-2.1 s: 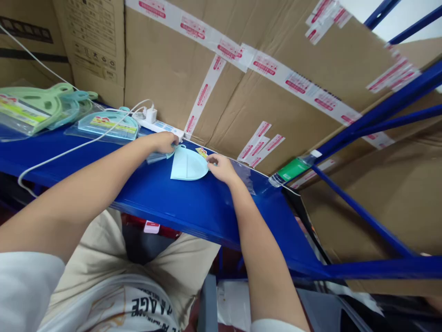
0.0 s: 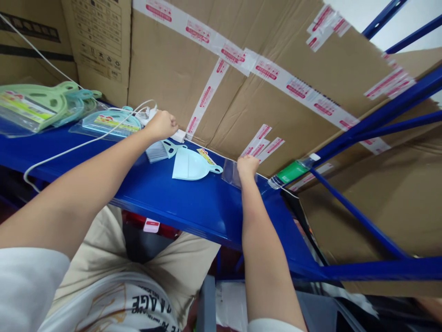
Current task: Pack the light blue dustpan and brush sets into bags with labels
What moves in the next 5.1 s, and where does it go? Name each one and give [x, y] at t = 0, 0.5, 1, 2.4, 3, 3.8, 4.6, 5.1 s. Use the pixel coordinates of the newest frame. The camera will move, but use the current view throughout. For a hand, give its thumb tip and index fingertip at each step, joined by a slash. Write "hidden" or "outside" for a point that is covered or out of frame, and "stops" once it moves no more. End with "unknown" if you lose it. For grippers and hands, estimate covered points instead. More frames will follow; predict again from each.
light blue dustpan: [191, 165] [191, 165] [191, 165] [189, 171] [189, 171] [190, 165] [191, 136] [197, 142]
light blue hand brush: [161, 151] [161, 154] [160, 148] [183, 172] [185, 173] [190, 166] [191, 139] [197, 144]
left hand: [175, 127]/[174, 132] [169, 151]/[171, 148] [167, 146]/[170, 142] [192, 168]/[197, 168] [194, 169]/[200, 168] [196, 155]/[201, 151] [185, 132]/[187, 131] [192, 138]/[193, 137]
right hand: [238, 161]/[240, 162] [234, 160]/[237, 163] [225, 156]/[230, 163] [201, 168]/[203, 162] [203, 168]/[204, 161] [208, 166]/[208, 159] [230, 164]/[237, 160] [230, 168]/[233, 161]

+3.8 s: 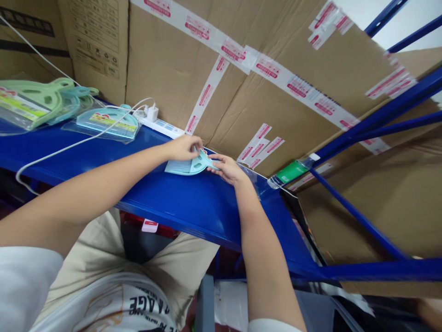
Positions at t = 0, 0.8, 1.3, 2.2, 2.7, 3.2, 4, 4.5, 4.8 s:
light blue dustpan: [189, 164] [190, 135] [197, 141] stops
light blue hand brush: [189, 166] [191, 138] [196, 144] stops
clear plastic bag: [247, 181] [235, 175] [232, 172] [218, 157] [220, 157] [216, 153] [216, 151] [212, 152] [211, 151]
left hand: [195, 155]/[201, 150] [184, 131]/[186, 130] [192, 137]/[193, 136] [196, 138]/[198, 135] [198, 139]/[200, 134] [194, 134]/[195, 131] [195, 132]/[195, 130] [193, 133]/[193, 133] [192, 134]/[191, 133]
right hand: [208, 166]/[207, 158] [230, 163]/[237, 159] [229, 168]/[233, 161] [210, 157]/[211, 147] [211, 150]/[211, 145] [227, 159]/[227, 156] [225, 151]/[224, 153] stops

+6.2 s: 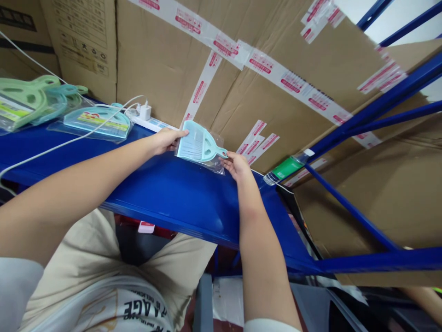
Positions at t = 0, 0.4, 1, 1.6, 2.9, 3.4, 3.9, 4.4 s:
light blue dustpan: [198, 144] [203, 146] [227, 150] [232, 144] [202, 169] stops
light blue hand brush: [198, 146] [205, 147] [229, 151] [233, 146] [203, 169] stops
yellow-green paper label: hidden hidden [203, 156] [200, 153] [186, 134] [207, 152] [208, 145] [213, 142]
clear plastic bag: [202, 150] [198, 148] [224, 151] [229, 146] [197, 170] stops
left hand: [189, 134]/[182, 137] [185, 132]/[180, 135] [190, 157]/[189, 158] [218, 177]/[212, 172] [183, 137]/[189, 140] [199, 154]/[206, 159] [197, 152]/[202, 157] [196, 149]/[201, 136]
right hand: [223, 155]/[225, 152] [227, 156]/[229, 151] [250, 160]/[250, 155] [247, 156]/[249, 154] [229, 162]/[229, 162] [204, 142]/[201, 153] [206, 144]/[210, 150] [204, 143]/[210, 154]

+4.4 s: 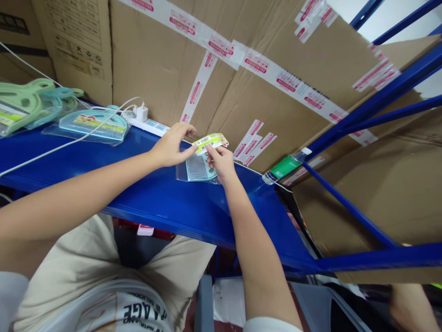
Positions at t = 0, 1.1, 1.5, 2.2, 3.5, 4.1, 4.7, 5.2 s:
yellow-green paper label: [210, 143] [205, 144] [199, 148] [196, 146] [195, 161] [179, 143] [176, 151] [177, 166]
left hand: [193, 150]/[198, 137] [189, 158]/[193, 155] [192, 159]/[194, 144] [189, 156]/[194, 151] [197, 156]/[196, 150] [181, 137]/[177, 135] [179, 148]/[179, 143] [179, 162]/[183, 158]
right hand: [201, 143]/[207, 154] [198, 141]/[210, 154] [189, 148]/[197, 156] [197, 142]/[201, 153] [204, 140]/[208, 153] [186, 167]/[188, 155] [191, 165]/[190, 158] [193, 164]/[192, 159]

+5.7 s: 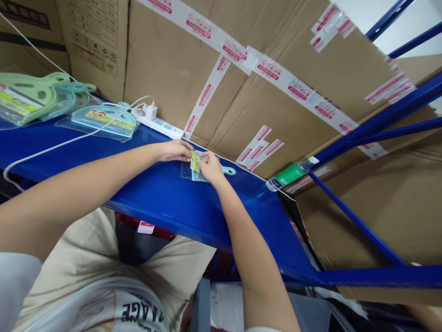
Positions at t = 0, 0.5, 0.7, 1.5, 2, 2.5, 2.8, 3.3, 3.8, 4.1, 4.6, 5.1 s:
light blue dustpan: [206, 170] [206, 170] [206, 170] [206, 170] [213, 168] [212, 168] [212, 169] [211, 169] [212, 168] [213, 168] [231, 175] [243, 179]
light blue hand brush: [207, 170] [207, 170] [207, 170] [207, 170] [216, 169] [214, 169] [214, 169] [214, 169] [214, 169] [216, 169] [233, 176] [245, 180]
yellow-green paper label: [195, 162] [198, 165] [201, 166] [201, 166] [204, 167] [205, 168] [206, 168] [205, 167] [205, 167] [207, 167] [228, 174] hidden
clear plastic bag: [200, 171] [200, 170] [202, 169] [202, 169] [203, 168] [204, 169] [204, 170] [203, 170] [204, 168] [206, 168] [226, 174] [236, 176]
left hand: [191, 160]/[193, 151] [192, 162]/[199, 151] [195, 165]/[200, 150] [197, 163]/[199, 151] [197, 160]/[202, 148] [198, 162]/[204, 150] [198, 163]/[204, 150] [197, 169]/[203, 154] [192, 166]/[201, 152] [190, 166]/[199, 153] [192, 160]/[196, 152] [191, 161]/[196, 153]
right hand: [197, 163]/[198, 158] [202, 158]/[202, 157] [228, 157]/[226, 156] [234, 162]/[233, 160] [227, 165]/[228, 163] [225, 165]/[225, 163] [224, 165]/[225, 163] [228, 168]/[227, 171] [232, 177]/[230, 174] [233, 175]/[230, 174] [251, 168]/[250, 170] [227, 171]/[223, 171]

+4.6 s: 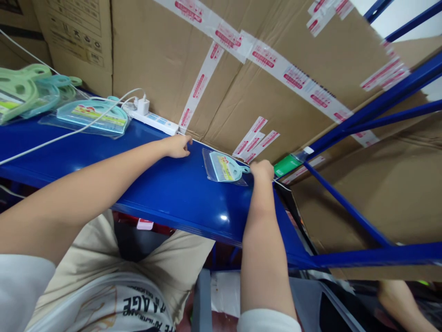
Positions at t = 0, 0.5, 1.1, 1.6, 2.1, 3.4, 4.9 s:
light blue dustpan: [227, 168] [239, 171] [249, 173] stops
light blue hand brush: [229, 169] [241, 172] [251, 174] stops
yellow-green paper label: [224, 168] hidden hidden hidden hidden [257, 179] [251, 176]
clear plastic bag: [222, 168] [232, 169] [243, 171] [245, 171] [244, 171] [249, 172] [250, 175]
bagged light blue dustpan set: [93, 115] [93, 115] [93, 115] [93, 115] [93, 115] [93, 115] [116, 137]
left hand: [188, 155]/[192, 147] [187, 156]/[191, 148] [187, 157]/[191, 150] [187, 158]/[190, 153] [187, 158]/[190, 154] [187, 159]/[189, 156] [150, 143]/[155, 136]
right hand: [247, 161]/[246, 162] [223, 164]/[219, 164] [233, 170]/[231, 168] [228, 166]/[232, 168] [232, 171]/[228, 169] [236, 171]/[235, 168] [219, 165]/[220, 167]

